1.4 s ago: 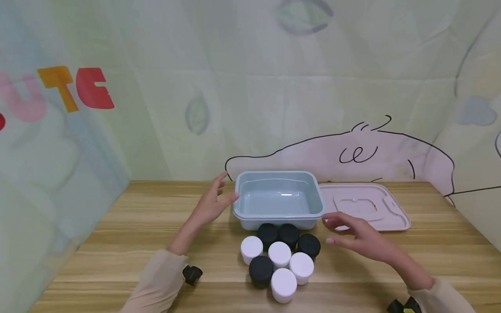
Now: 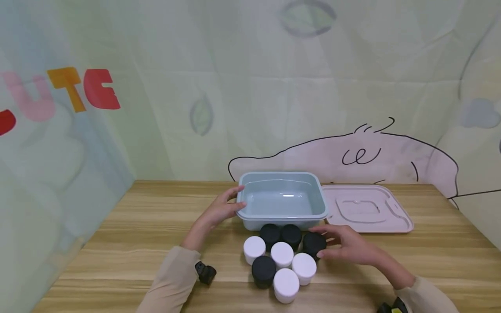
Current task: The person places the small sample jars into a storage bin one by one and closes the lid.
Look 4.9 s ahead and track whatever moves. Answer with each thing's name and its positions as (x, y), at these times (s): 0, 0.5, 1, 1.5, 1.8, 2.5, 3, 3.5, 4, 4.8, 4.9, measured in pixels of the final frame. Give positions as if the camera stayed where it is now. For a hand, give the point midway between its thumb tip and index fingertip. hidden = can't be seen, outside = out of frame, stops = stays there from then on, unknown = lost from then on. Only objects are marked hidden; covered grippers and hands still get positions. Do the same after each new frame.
small black jar: (314, 245) (324, 229) (319, 205) (308, 199) (305, 204) (299, 209) (304, 211) stops
right hand: (303, 240) (313, 222) (309, 199) (297, 194) (293, 198) (290, 207) (295, 204) (298, 212) (296, 245) (292, 263) (292, 263)

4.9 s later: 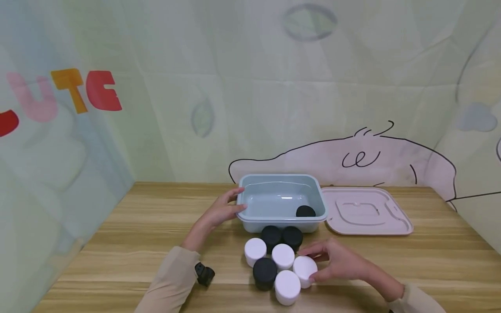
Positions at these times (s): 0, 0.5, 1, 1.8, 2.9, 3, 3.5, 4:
small white jar: (305, 271) (312, 260) (317, 222) (294, 196) (285, 208) (286, 208) (289, 211) (289, 211)
right hand: (293, 264) (302, 251) (307, 216) (283, 192) (274, 206) (276, 207) (280, 203) (282, 205)

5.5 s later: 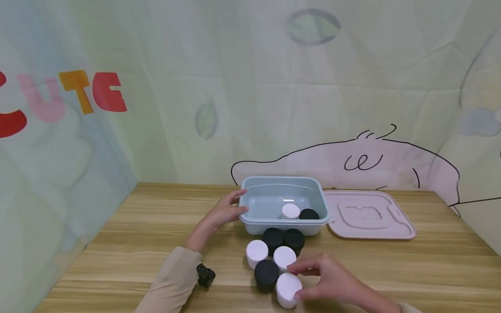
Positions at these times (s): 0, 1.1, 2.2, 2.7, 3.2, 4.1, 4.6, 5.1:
small white jar: (288, 290) (298, 271) (280, 201) (276, 205) (273, 208) (273, 211) stops
right hand: (280, 279) (288, 263) (271, 196) (266, 202) (263, 205) (265, 208) (267, 210) (271, 238)

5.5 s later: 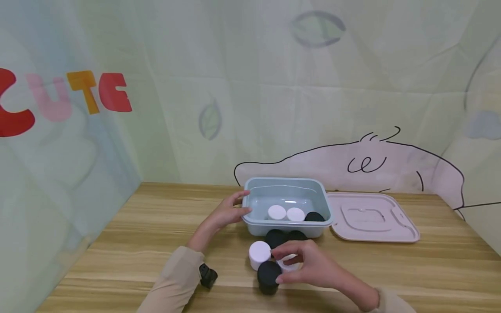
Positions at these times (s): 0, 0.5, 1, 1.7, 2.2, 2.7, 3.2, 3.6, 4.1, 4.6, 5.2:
small black jar: (269, 277) (268, 282) (266, 285) (272, 244) (277, 206) (267, 199) (260, 208) (259, 212) stops
right hand: (264, 263) (257, 271) (253, 281) (261, 238) (266, 200) (258, 194) (249, 202) (247, 208) (247, 210) (257, 208) (275, 239)

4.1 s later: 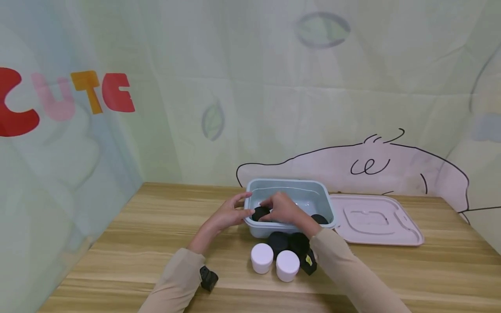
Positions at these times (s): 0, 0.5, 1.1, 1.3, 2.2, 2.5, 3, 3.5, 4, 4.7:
small white jar: (287, 265) (287, 265) (287, 265) (287, 265) (286, 271) (286, 272) (296, 253) (315, 209) (314, 196) (309, 202)
right hand: (250, 211) (259, 209) (278, 241) (279, 252) (274, 264) (273, 266) (285, 246) (304, 204) (303, 191) (297, 203)

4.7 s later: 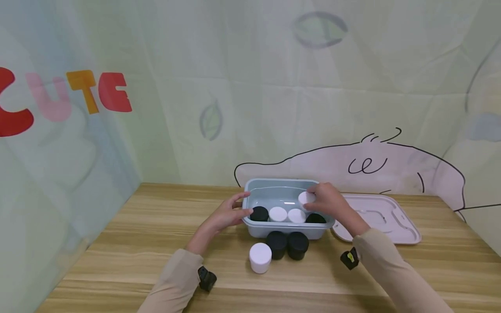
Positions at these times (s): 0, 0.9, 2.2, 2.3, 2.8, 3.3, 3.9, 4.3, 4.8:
small black jar: (297, 245) (297, 245) (297, 245) (297, 245) (296, 248) (296, 251) (305, 232) (307, 205) (298, 193)
right hand: (295, 202) (298, 205) (295, 240) (294, 242) (287, 244) (285, 246) (295, 225) (296, 200) (288, 189)

